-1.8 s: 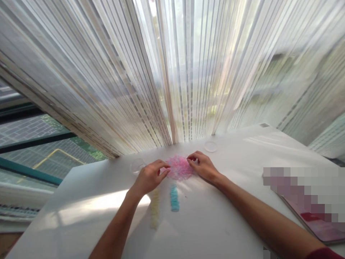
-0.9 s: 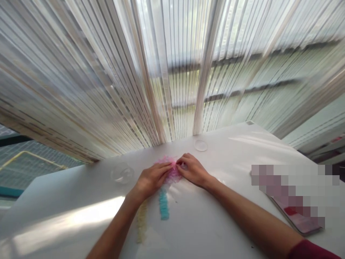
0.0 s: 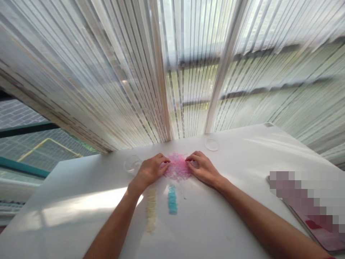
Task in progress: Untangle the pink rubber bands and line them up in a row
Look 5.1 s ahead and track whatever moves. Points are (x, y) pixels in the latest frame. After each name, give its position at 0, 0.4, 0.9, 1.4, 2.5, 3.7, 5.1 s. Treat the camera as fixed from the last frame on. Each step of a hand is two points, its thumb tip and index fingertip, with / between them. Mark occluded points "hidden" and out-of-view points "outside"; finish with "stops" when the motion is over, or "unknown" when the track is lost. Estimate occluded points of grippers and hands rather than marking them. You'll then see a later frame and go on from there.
small yellow rubber band: hidden hidden hidden hidden hidden (173, 163) (151, 215)
left hand: (168, 165)/(170, 163) (172, 168)/(173, 166) (170, 167)/(173, 166) (173, 169)/(173, 167) (177, 166)/(178, 167) (172, 165)/(174, 163) (149, 218)/(151, 219)
right hand: (188, 163)/(185, 163) (187, 162)/(184, 161) (184, 171)/(175, 164) (184, 171)/(175, 165) (182, 169)/(179, 161) (185, 170)/(182, 169) (188, 162)/(187, 164)

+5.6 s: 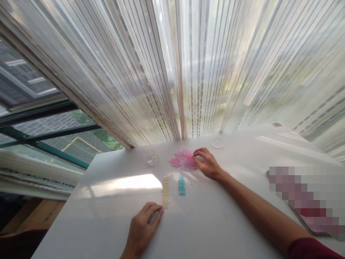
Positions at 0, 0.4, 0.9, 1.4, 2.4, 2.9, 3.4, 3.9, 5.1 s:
small yellow rubber band: (164, 209) (166, 204) (166, 199) hidden hidden hidden hidden hidden hidden
left hand: (161, 211)/(163, 210) (163, 206)/(163, 205) (162, 206)/(165, 199) (176, 163)/(178, 162) (180, 158)/(180, 159) (179, 158)/(181, 157) (186, 160)/(187, 159) (179, 157)/(180, 157) (180, 155)/(181, 155)
right hand: (194, 157)/(192, 158) (194, 157)/(192, 158) (194, 157)/(193, 158) (200, 150)/(198, 149) (195, 155)/(193, 156) (196, 155)/(194, 155) (191, 158)/(189, 158) stops

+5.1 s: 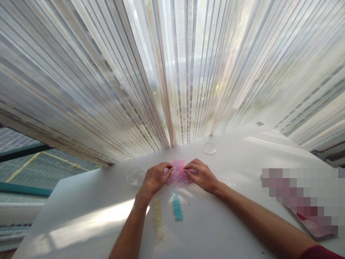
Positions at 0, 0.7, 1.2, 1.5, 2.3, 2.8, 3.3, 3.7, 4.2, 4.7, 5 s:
small yellow rubber band: hidden (182, 171) (171, 178) (158, 231) (158, 244) hidden hidden hidden hidden hidden hidden
left hand: (171, 169)/(172, 168) (179, 173)/(180, 171) (171, 178)/(173, 177) (154, 234)/(157, 233) (154, 249)/(158, 249) (174, 173)/(177, 169) (171, 173)/(173, 169) (170, 172)/(171, 172) (169, 170)/(170, 169) (167, 167)/(170, 165) (165, 167)/(168, 165)
right hand: (185, 171)/(183, 171) (185, 172)/(183, 171) (186, 170)/(185, 172) (186, 170)/(185, 172) (187, 168)/(186, 170) (184, 175)/(179, 168) (186, 172)/(182, 169) (185, 176)/(180, 170) (181, 179)/(178, 165) stops

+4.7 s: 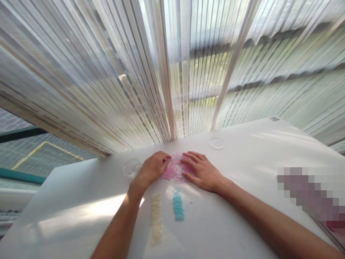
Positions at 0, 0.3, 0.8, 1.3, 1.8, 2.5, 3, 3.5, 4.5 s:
left hand: (168, 161)/(171, 159) (166, 160)/(169, 159) (170, 162)/(170, 163) (170, 163)/(171, 164) (175, 166)/(176, 166) (179, 165)/(180, 166) (170, 164)/(172, 162) (168, 165)/(168, 166) (168, 164)/(171, 161)
right hand: (183, 175)/(180, 160) (183, 173)/(180, 159) (183, 175)/(179, 161) (183, 175)/(179, 160) (185, 168)/(181, 162) (187, 166)/(186, 166) stops

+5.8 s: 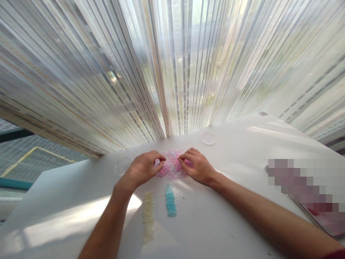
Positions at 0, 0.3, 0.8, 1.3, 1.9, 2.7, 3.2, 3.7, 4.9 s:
pile of pink rubber bands: (172, 165) (171, 164) (170, 165) (171, 164) (167, 170) stops
small yellow rubber band: hidden hidden hidden (173, 161) (146, 214) (145, 227) (150, 248) (148, 251) (146, 245)
left hand: (163, 163)/(165, 162) (167, 164)/(169, 164) (163, 163)/(166, 161) (168, 162)/(170, 160) (142, 221)/(145, 220) (141, 230)/(145, 230) (145, 251)/(149, 245) (138, 255)/(143, 258) (137, 245)/(137, 250)
right hand: (180, 161)/(178, 162) (177, 170)/(173, 169) (177, 171)/(176, 172) (178, 166)/(176, 166) (178, 164)/(176, 165) (164, 258)/outside (156, 252)/(154, 256) (155, 253)/(156, 255) outside/(155, 255)

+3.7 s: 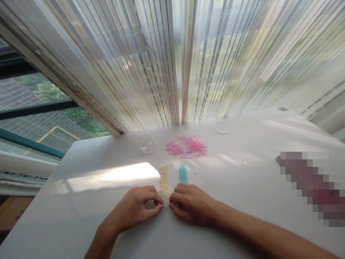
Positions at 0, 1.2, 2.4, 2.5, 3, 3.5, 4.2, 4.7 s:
pile of pink rubber bands: (186, 147) (186, 147) (186, 146) (187, 146) (190, 144) (189, 145) (191, 145) (193, 144)
left hand: (159, 206)/(162, 209) (157, 200)/(157, 204) (177, 157)/(179, 156) (181, 147)/(184, 146) (185, 144)/(186, 143) (184, 146)/(184, 146) (184, 146)/(186, 146) (191, 150)/(192, 149)
right hand: (172, 207)/(172, 209) (171, 211)/(171, 210) (192, 156)/(189, 144) (191, 157)/(188, 144) (190, 157)/(190, 145) (190, 156)/(190, 146) (194, 153)/(192, 143) (198, 148)/(194, 148)

